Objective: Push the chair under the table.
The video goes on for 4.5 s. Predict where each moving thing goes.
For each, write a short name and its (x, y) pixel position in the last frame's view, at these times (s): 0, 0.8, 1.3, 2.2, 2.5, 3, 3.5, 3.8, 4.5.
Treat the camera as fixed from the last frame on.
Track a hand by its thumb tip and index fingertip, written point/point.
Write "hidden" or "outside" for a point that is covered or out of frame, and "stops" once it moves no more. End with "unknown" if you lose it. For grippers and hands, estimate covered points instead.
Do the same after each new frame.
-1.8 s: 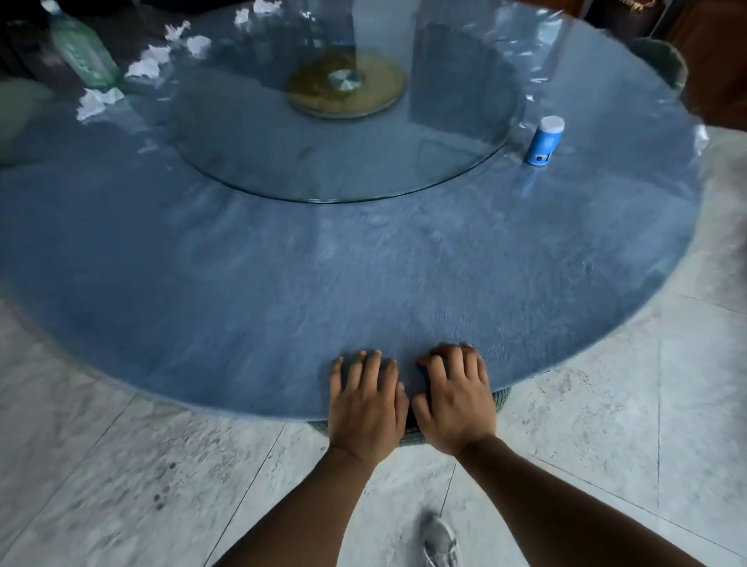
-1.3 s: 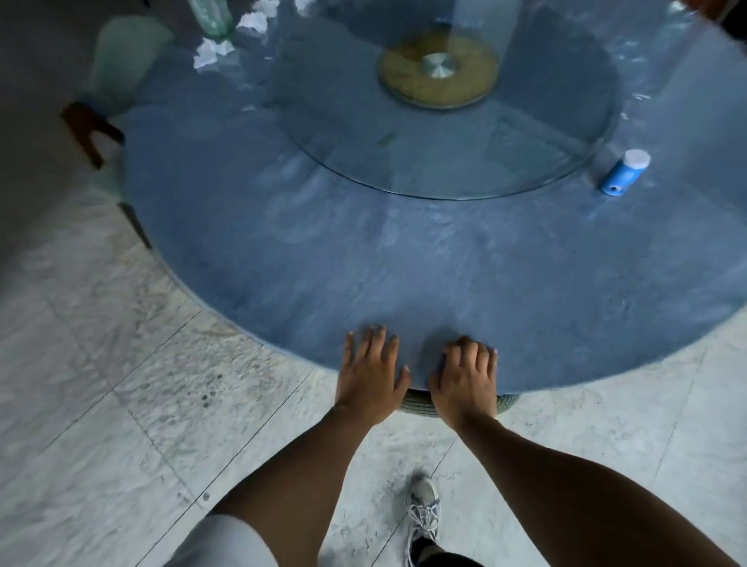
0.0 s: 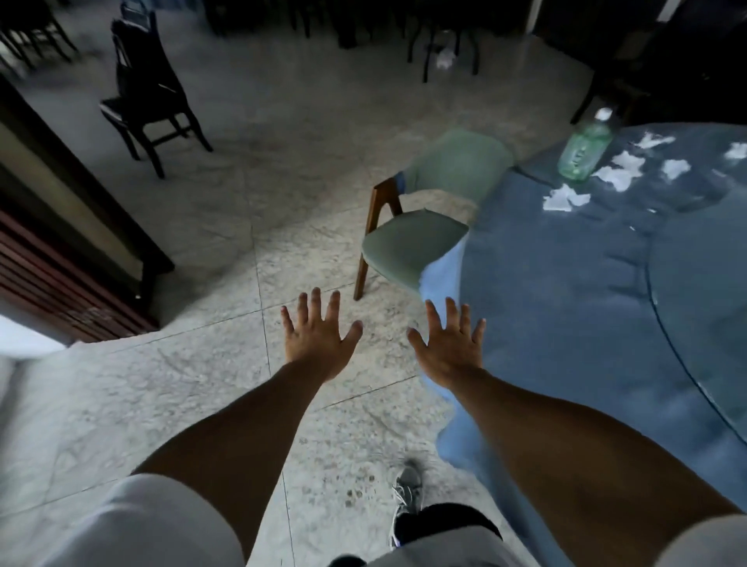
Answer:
left hand: (356, 315)/(332, 284) (300, 181)/(291, 169) (315, 125)/(312, 116) (383, 81)/(393, 77) (421, 79)/(435, 76) (471, 91)/(491, 91) (497, 136)/(501, 150) (496, 143)/(496, 160) (490, 134)/(494, 150)
right hand: (410, 322)/(429, 295) (341, 178)/(365, 171) (348, 135)/(369, 136) (401, 87)/(421, 95) (430, 93)/(448, 103) (470, 106)/(484, 122) (483, 130)/(485, 152) (492, 135)/(487, 153) (478, 132)/(481, 143)

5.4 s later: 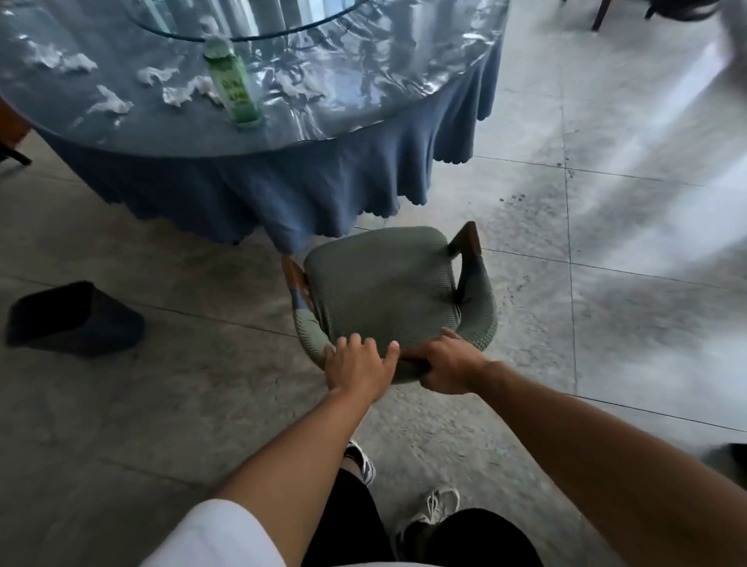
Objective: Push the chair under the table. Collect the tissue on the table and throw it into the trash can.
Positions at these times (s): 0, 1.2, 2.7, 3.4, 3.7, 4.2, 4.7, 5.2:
green upholstered armchair: (388, 298) (368, 205) (350, 145) (333, 119) stops
left hand: (393, 339)/(368, 347) (360, 213)/(343, 200) (322, 128)/(317, 125) (292, 132)/(264, 134) (222, 141)/(189, 145) (133, 144)/(92, 143) (221, 107)/(193, 100) (281, 102)/(282, 106)
right hand: (416, 368)/(397, 349) (384, 202)/(385, 191) (350, 113)/(352, 108) (323, 119)/(317, 109) (250, 123)/(244, 105) (155, 111)/(152, 84) (261, 96)/(259, 71) (310, 90)/(307, 88)

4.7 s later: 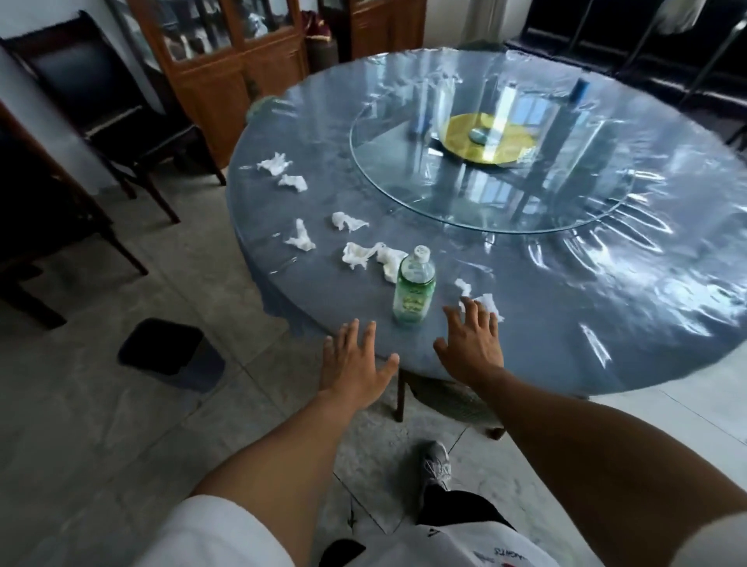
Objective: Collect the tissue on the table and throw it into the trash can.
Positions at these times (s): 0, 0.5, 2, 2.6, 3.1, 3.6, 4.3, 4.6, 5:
crumpled white tissue: (482, 302) (475, 301) (294, 303) (321, 250) (315, 238) (282, 233) (274, 224) (274, 228) (290, 219)
left hand: (393, 352)/(369, 319) (454, 333)/(452, 334) (288, 296)/(297, 286) (323, 243)/(331, 239) (333, 218)/(336, 223) (286, 222)/(303, 218) (277, 218)/(287, 210) (279, 219)/(292, 211) (299, 207)/(311, 204)
right hand: (438, 340)/(448, 307) (488, 319)/(485, 309) (347, 284)/(354, 274) (396, 259)/(403, 261) (320, 223)/(319, 217) (344, 251)/(344, 253) (297, 228)/(302, 226) (306, 234)/(312, 232) (294, 212)/(290, 202)

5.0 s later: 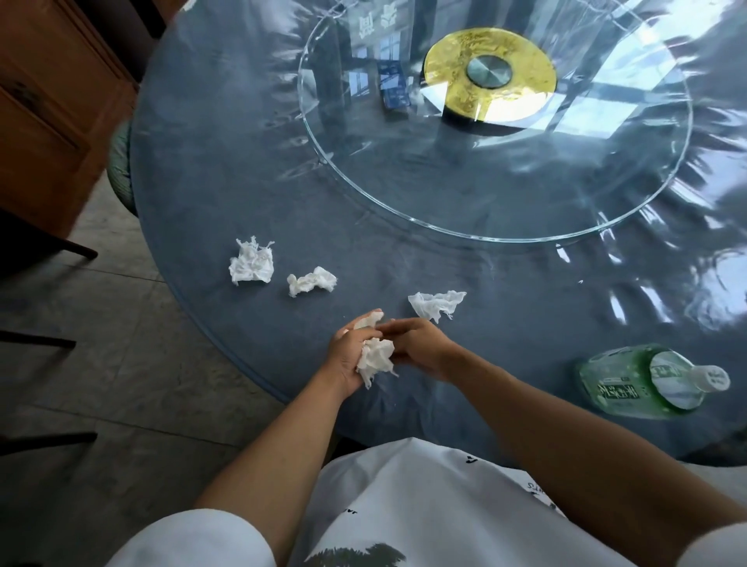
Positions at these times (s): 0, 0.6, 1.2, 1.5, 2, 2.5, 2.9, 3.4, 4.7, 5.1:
crumpled white tissue: (375, 358) (351, 364) (292, 352) (268, 335) (216, 285) (195, 289) (207, 284) (279, 270) (279, 305) (271, 407)
crumpled white tissue: (435, 304) (401, 326) hidden hidden hidden hidden hidden hidden hidden hidden
crumpled white tissue: (312, 281) (312, 281) (312, 281) (301, 284) (219, 252) hidden hidden hidden hidden hidden
crumpled white tissue: (251, 262) (251, 262) (251, 262) (251, 262) (251, 262) (244, 263) (226, 264) hidden hidden hidden
left hand: (381, 337)/(383, 316) (357, 348)/(355, 324) (294, 329)/(290, 317) (270, 318)/(269, 300) (215, 258)/(236, 247) (196, 275)/(199, 261) (209, 264)/(218, 254) (286, 250)/(285, 251) (299, 297)/(299, 296) (292, 410)/(290, 408)
right hand: (389, 354)/(370, 341) (413, 334)/(410, 331) (313, 330)/(293, 332) (303, 291)/(308, 277) (214, 274)/(212, 268) (240, 278)/(242, 263) (224, 274)/(231, 269) (306, 249)/(305, 243) (318, 350)/(363, 358) (292, 490)/(338, 513)

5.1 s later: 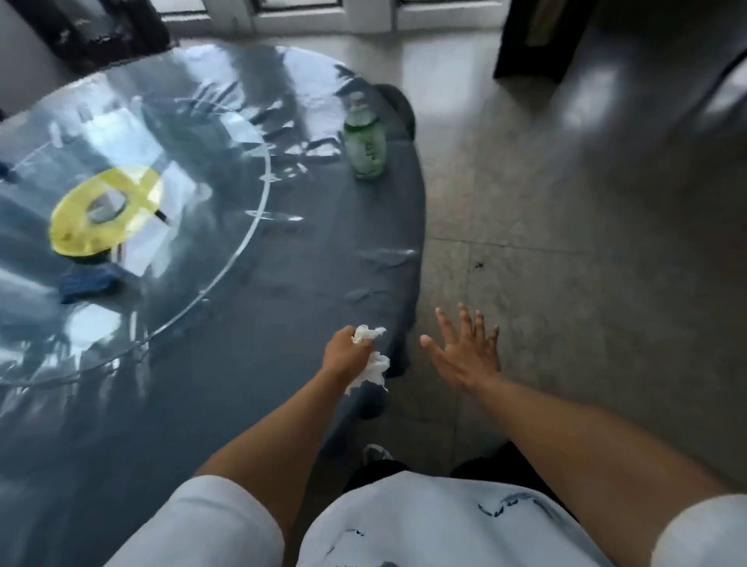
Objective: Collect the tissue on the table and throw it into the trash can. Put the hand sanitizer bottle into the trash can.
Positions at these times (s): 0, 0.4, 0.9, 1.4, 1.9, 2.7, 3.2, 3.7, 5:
crumpled white tissue: (371, 365) (495, 412) (556, 469) (567, 488) (553, 492) hidden hidden hidden hidden
left hand: (374, 344)/(372, 347) (498, 389)/(499, 392) (572, 450)/(557, 440) (576, 467)/(560, 468) (553, 472)/(537, 470) (536, 476)/(503, 451) (410, 424)/(373, 398) (304, 327)/(256, 309) (371, 117)/(321, 105)
right hand: (432, 339)/(448, 311) (565, 403)/(584, 381) (620, 478)/(648, 468) (609, 500)/(627, 488) (574, 496)/(583, 478) (567, 485)/(572, 454) (450, 397)/(455, 356) (353, 302)/(357, 255) (402, 98)/(404, 66)

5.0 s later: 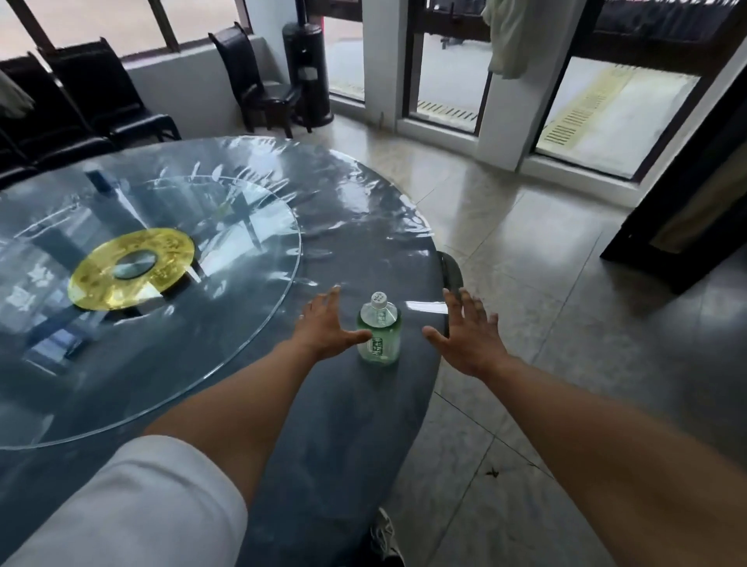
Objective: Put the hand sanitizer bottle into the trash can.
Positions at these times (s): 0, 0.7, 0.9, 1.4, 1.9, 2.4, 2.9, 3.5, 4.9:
green hand sanitizer bottle: (379, 331) (375, 334) (379, 335) (359, 357) (274, 555) outside outside outside outside
left hand: (375, 337)/(337, 289) (380, 339)/(363, 314) (396, 339)/(363, 314) (377, 352)/(340, 348) outside outside unknown
right hand: (423, 328)/(446, 289) (398, 338)/(400, 293) (408, 336)/(397, 307) (386, 335)/(375, 319) (310, 534)/(290, 508) outside outside outside outside

